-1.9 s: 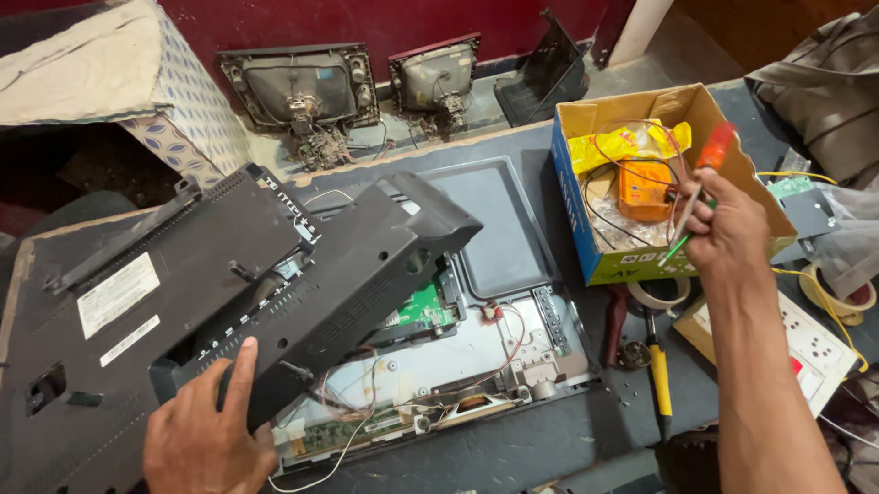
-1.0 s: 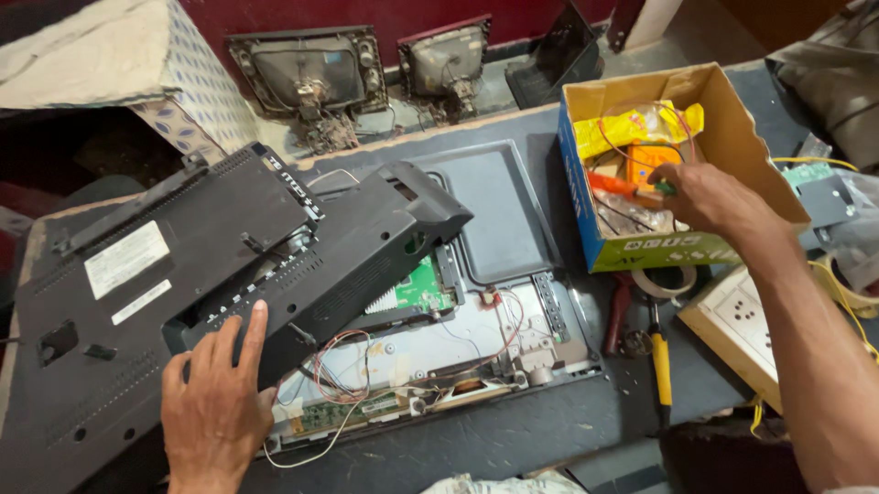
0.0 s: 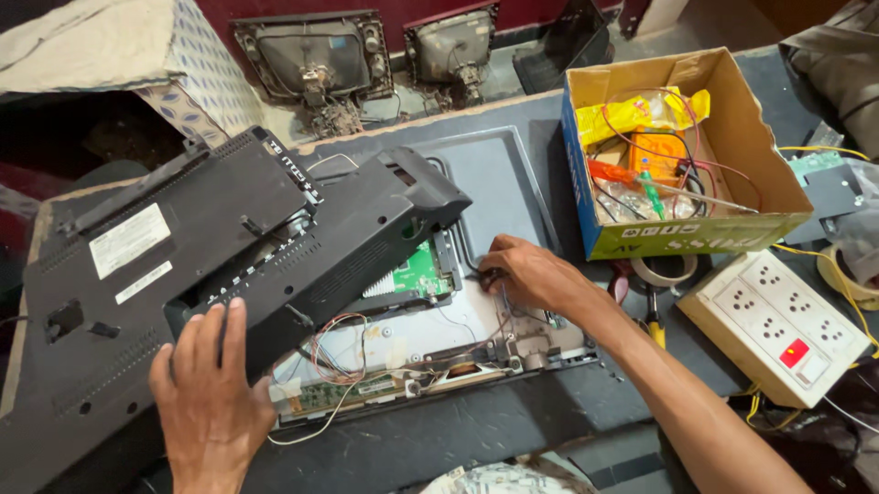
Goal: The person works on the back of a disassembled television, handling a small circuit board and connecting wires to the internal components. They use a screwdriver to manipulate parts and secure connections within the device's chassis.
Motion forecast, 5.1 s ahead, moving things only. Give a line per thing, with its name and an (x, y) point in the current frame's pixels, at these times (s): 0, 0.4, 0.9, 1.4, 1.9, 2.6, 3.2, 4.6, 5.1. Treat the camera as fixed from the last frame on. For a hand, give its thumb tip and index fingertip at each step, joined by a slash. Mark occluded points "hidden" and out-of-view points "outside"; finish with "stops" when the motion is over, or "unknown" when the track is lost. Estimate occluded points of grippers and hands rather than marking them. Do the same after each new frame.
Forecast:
small wired circuit board with dark cap: (489, 277) (550, 264) (634, 347) (615, 374) (593, 387) (573, 387) (562, 373) stops
left hand: (265, 379)/(235, 304) (361, 434)/(341, 402) (564, 445)/(559, 415) (543, 410)/(543, 377) (542, 407)/(542, 368) (535, 409)/(540, 371) (536, 402)/(532, 374) (530, 404)/(538, 374) (531, 398)/(529, 377)
right hand: (495, 286)/(484, 271) (562, 265)/(556, 252) (643, 341)/(642, 326) (627, 381)/(620, 362) (603, 392)/(592, 370) (584, 403)/(568, 383) (584, 398)/(560, 365) stops

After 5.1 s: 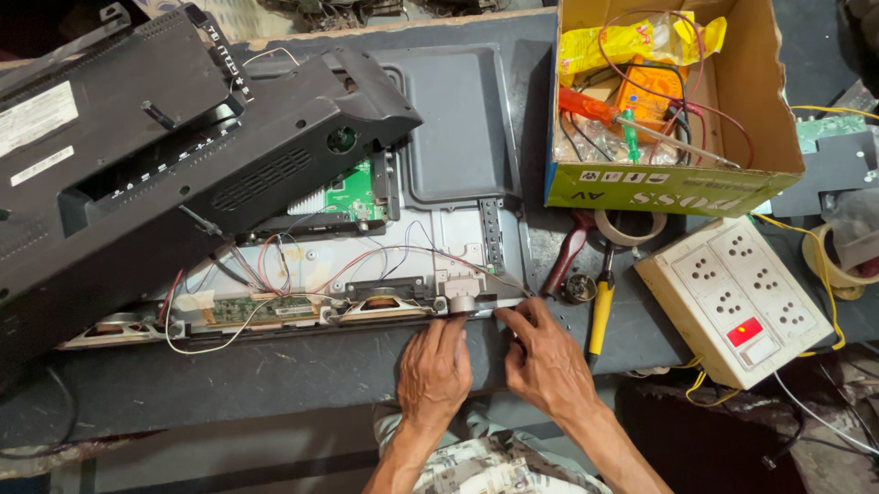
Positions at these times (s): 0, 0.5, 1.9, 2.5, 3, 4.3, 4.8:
small wired circuit board with dark cap: (497, 318) hidden (511, 321) (488, 322) (490, 327) (508, 346) (439, 216)
left hand: (462, 336)/(463, 315) (463, 346)/(474, 312) (463, 337)/(462, 319) (477, 338)/(471, 320) (483, 339)/(476, 321) (475, 353)/(480, 344) (327, 205)/(317, 150)
right hand: (517, 348)/(500, 311) (520, 361)/(491, 307) (516, 335)/(513, 309) (501, 335)/(498, 312) (501, 336)/(500, 307) (516, 346)/(521, 320) (448, 218)/(450, 206)

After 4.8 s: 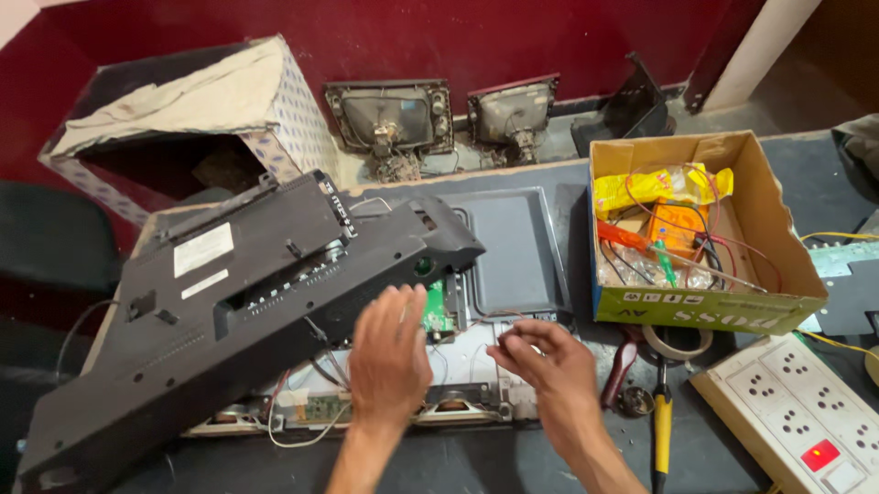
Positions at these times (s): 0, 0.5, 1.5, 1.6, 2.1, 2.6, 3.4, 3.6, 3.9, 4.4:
small wired circuit board with dark cap: (505, 339) (478, 302) (478, 293) (474, 292) (458, 284) stops
left hand: (418, 329)/(417, 289) (386, 309)/(407, 236) (376, 310)/(400, 227) (376, 311)/(400, 228) (376, 310)/(397, 223) (379, 312)/(397, 225) (382, 316)/(400, 229) (380, 315)/(401, 230) (379, 315)/(403, 229) (376, 310)/(414, 234)
right hand: (514, 341)/(514, 330) (484, 308)/(487, 291) (469, 293)/(472, 289) (468, 294)/(470, 284) (468, 290)/(466, 279) (467, 287)/(472, 274) (463, 285)/(460, 271) (467, 286)/(462, 271) stops

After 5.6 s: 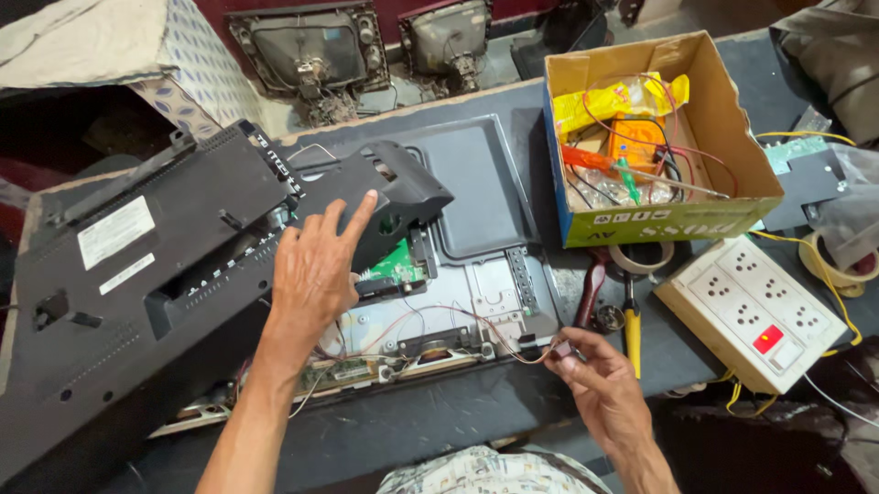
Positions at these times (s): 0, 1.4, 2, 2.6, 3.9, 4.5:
small wired circuit board with dark cap: (564, 350) (521, 360) (521, 355) (519, 354) stops
left hand: (340, 277)/(369, 191) (511, 375)/(512, 359) (512, 365)/(508, 354) (511, 365)/(507, 360) (508, 361)/(504, 357) (504, 363)/(503, 354)
right hand: (568, 362)/(565, 334) (523, 371)/(532, 357) (522, 368)/(535, 353) (521, 366)/(534, 352) (520, 361)/(532, 344) (517, 354)/(528, 338)

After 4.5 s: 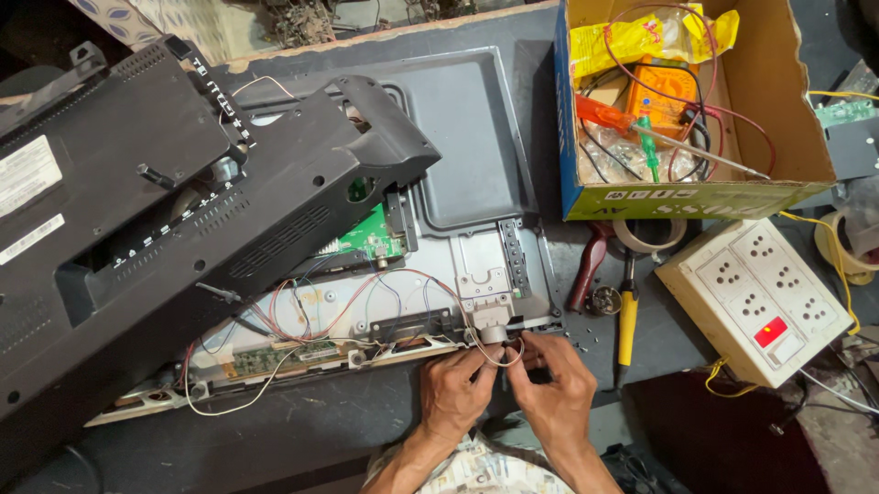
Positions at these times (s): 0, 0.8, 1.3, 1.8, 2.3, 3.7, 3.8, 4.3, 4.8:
small wired circuit board with dark cap: (512, 342) (512, 333) (514, 337) (522, 338) (520, 343) (512, 359) (512, 358) (512, 356) (513, 350)
left hand: (496, 356)/(495, 345) (494, 355)/(492, 357) (498, 359)/(494, 353) (499, 363)/(495, 354) (500, 362)/(493, 358) (512, 372)/(499, 354) (511, 369)/(500, 351) (511, 364)/(500, 347) (509, 359)/(499, 347)
right hand: (511, 349)/(525, 332) (525, 340)/(522, 322) (529, 345)/(522, 328) (532, 342)/(527, 325) (530, 351)/(526, 334) (528, 374)/(527, 364) (530, 370)/(528, 360) (525, 365)/(534, 349) (525, 359)/(533, 344)

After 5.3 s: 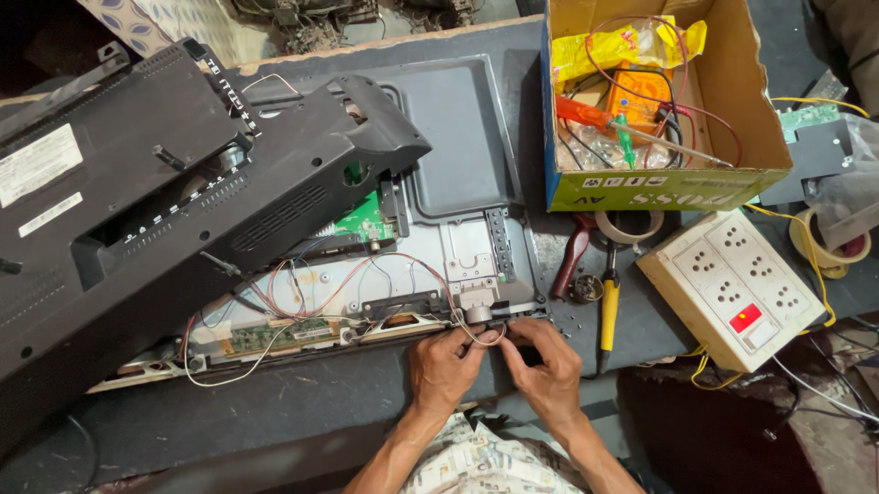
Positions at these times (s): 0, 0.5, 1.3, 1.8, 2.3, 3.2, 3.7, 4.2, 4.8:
small wired circuit board with dark cap: (497, 329) (497, 326) (495, 328) (493, 317) (498, 320) (505, 336) (509, 337) (567, 236) (614, 119)
left hand: (493, 334)/(482, 328) (490, 332)/(482, 328) (487, 334)/(481, 328) (479, 330)/(480, 322) (447, 358)/(445, 340) (348, 454)/(345, 435) (353, 379)/(346, 342) (341, 327)/(382, 292) (405, 283)/(436, 234)
right hand: (502, 338)/(516, 324) (502, 338)/(509, 329) (498, 338)/(505, 323) (503, 330)/(504, 310) (505, 325)/(501, 310) (503, 348)/(510, 320) (506, 341)/(510, 324) (561, 251)/(564, 229) (616, 119)/(625, 96)

